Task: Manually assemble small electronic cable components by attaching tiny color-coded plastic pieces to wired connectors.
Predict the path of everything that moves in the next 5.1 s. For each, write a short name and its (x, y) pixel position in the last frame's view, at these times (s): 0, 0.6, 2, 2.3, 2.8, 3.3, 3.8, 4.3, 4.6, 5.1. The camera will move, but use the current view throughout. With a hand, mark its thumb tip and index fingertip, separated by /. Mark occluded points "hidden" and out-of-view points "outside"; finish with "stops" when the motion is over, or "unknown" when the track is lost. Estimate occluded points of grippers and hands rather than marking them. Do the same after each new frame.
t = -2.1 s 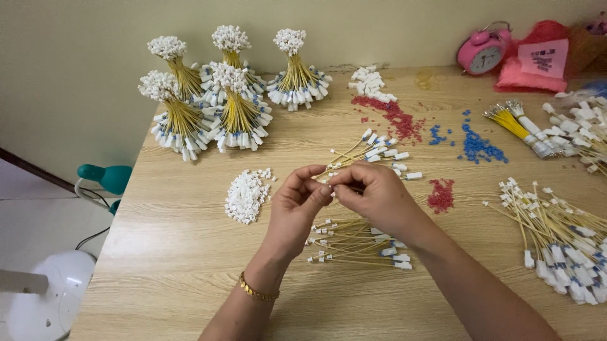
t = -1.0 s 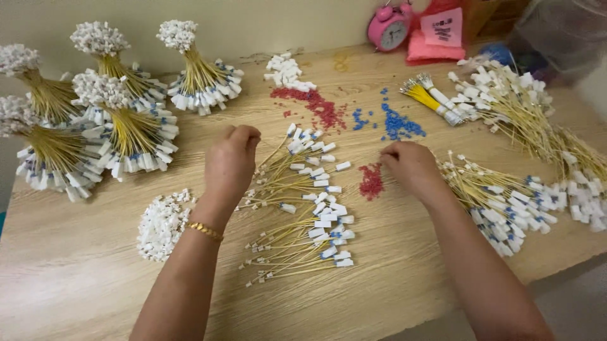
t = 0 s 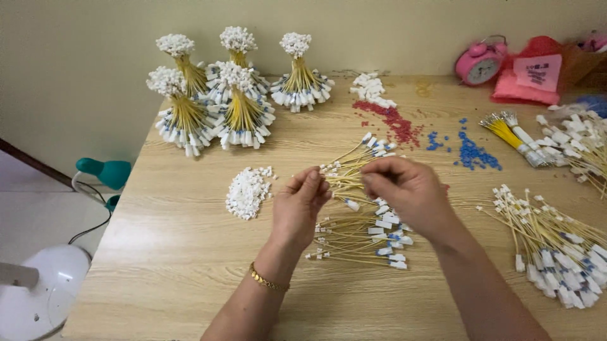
yellow cable with white connectors: (341, 177) (333, 183) (325, 188) (326, 198) hidden hidden hidden hidden hidden hidden
yellow cable with white connectors: hidden hidden hidden hidden (347, 189) (346, 174) stops
left hand: (314, 174)/(319, 171) (320, 182)/(322, 173) (319, 188)/(320, 177) (319, 193)/(319, 186) (335, 187)/(333, 184) (317, 173)/(317, 168) (317, 177)/(319, 171) (315, 177)/(316, 169) (316, 179)/(318, 172) (323, 180)/(325, 173)
right hand: (369, 179)/(364, 173) (339, 189)/(337, 179) (330, 189)/(328, 184) (332, 220)/(328, 213) (444, 182)/(445, 177) (424, 188)/(429, 188) (430, 182)/(436, 181) (428, 180)/(433, 176) (416, 180)/(417, 177) (411, 183)/(417, 179)

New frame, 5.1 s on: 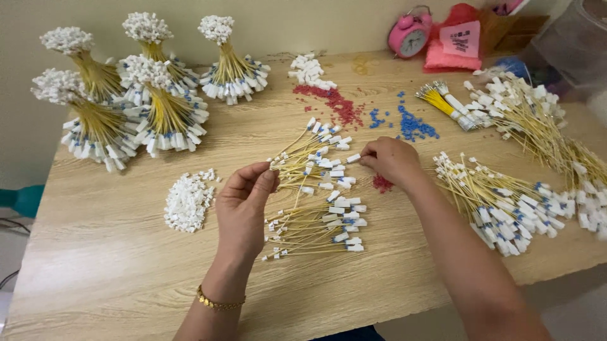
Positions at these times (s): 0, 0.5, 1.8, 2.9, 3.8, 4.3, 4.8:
yellow cable with white connectors: (296, 164) (300, 171) (288, 193) (294, 210) hidden hidden hidden
left hand: (268, 174)/(270, 166) (273, 182)/(274, 176) (279, 194)/(274, 174) (269, 229)/(272, 221) (273, 219)/(271, 213) (252, 191)/(249, 183) (261, 186)/(257, 185)
right hand: (361, 162)/(366, 158) (330, 161)/(331, 158) (290, 195)/(284, 188) (302, 186)/(300, 183) (326, 199)/(327, 195) (342, 194)/(338, 189) (399, 168)/(400, 165)

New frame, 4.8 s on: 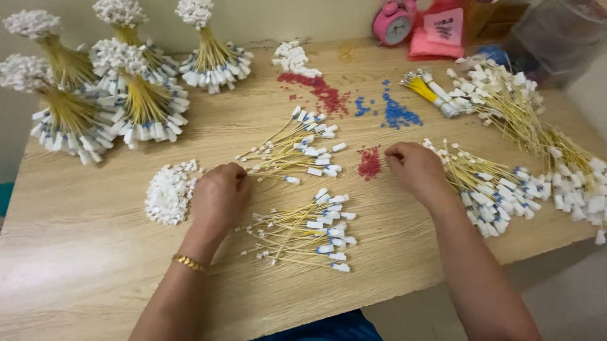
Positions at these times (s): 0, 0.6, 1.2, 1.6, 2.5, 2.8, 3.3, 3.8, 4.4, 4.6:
yellow cable with white connectors: (275, 170) (289, 157) (293, 154) (292, 149) (280, 165) (278, 172) (283, 184) (286, 190) hidden hidden
left hand: (247, 178)/(242, 177) (261, 168)/(262, 161) (257, 162)/(261, 154) (258, 160)/(261, 153) (271, 168)/(269, 158) (271, 178)/(265, 161) (276, 187)/(271, 165) (277, 191)/(271, 164) (282, 223)/(275, 207) (308, 272)/(298, 207)
right hand: (388, 157)/(390, 154) (360, 153)/(367, 153) (390, 127)/(395, 126) (389, 107)/(394, 103) (291, 167)/(288, 159) (283, 176)/(282, 169) (284, 190)/(282, 183) (293, 190)/(284, 186) (330, 183)/(326, 176) (366, 180)/(362, 174)

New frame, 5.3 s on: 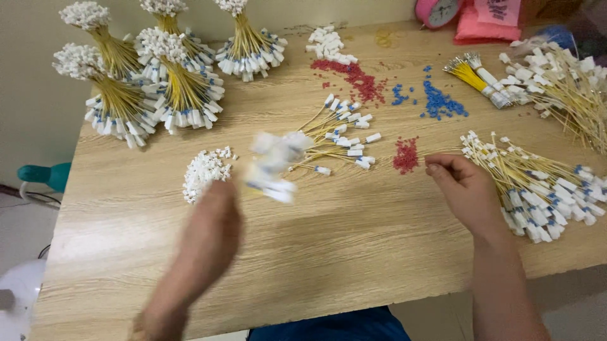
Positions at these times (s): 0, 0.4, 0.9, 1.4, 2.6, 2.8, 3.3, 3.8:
loose bunch of yellow cables with white connectors: (261, 175) (129, 166) (141, 191) stops
left hand: (227, 202)/(233, 184) (114, 196)/(107, 168) (235, 167)/(235, 148) (257, 162)/(261, 159) (306, 168)/(308, 166) (303, 165)/(305, 166) (308, 172)/(304, 159) (309, 175)/(306, 160)
right hand: (431, 168)/(427, 161) (422, 171)/(422, 162) (433, 166)/(432, 159) (414, 169)/(421, 167) (328, 174)/(323, 168) (323, 173)/(320, 165) stops

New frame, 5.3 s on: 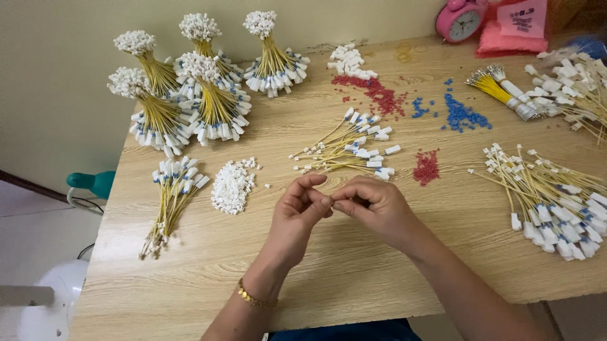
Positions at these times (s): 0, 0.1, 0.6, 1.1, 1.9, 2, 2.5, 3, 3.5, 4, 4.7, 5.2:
yellow cable with white connectors: (335, 203) (330, 207) (351, 212) stops
yellow cable with white connectors: hidden hidden hidden (321, 157) (325, 159) (324, 162) (326, 171) (332, 173) (337, 173) (334, 172) (342, 185) (334, 196)
left hand: (325, 198)/(322, 180) (321, 205)/(318, 183) (298, 186)/(298, 178) (296, 157)/(294, 156) (297, 160)/(295, 156) (294, 164)/(292, 158) (297, 182)/(298, 176) (303, 185)/(305, 180) (307, 188)/(309, 181) (308, 190)/(309, 182) (311, 192)/(314, 185) (316, 196)/(315, 183)
right hand: (338, 204)/(335, 198) (339, 212)/(333, 206) (323, 215)/(319, 209) (437, 185)/(439, 179) (424, 195)/(429, 193) (422, 195)/(426, 191) (430, 179)/(434, 177) (432, 191)/(427, 187) (431, 188)/(436, 185) (435, 189)/(437, 186) (411, 185)/(415, 186) (340, 200)/(334, 196)

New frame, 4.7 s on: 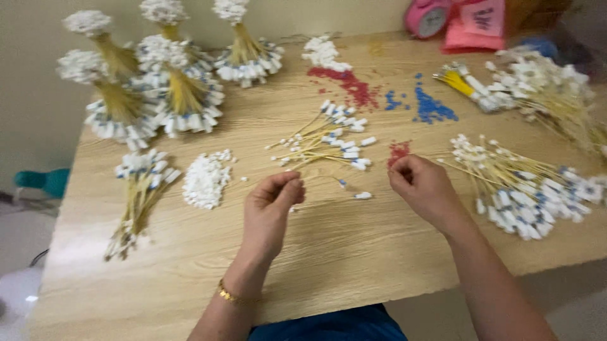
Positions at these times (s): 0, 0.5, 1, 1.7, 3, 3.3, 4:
yellow cable with white connectors: (324, 177) (316, 188) (330, 199) (312, 191) (337, 221) stops
left hand: (294, 184)/(297, 178) (300, 188)/(298, 175) (295, 183)/(299, 182) (295, 188)/(292, 178) (292, 215)/(292, 207) (282, 179)/(282, 172) (289, 164)/(285, 163)
right hand: (390, 176)/(394, 176) (324, 191)/(317, 187) (317, 191)/(313, 185) (306, 193)/(304, 186) (392, 180)/(402, 178) (394, 177)/(402, 180) (393, 170)/(389, 167)

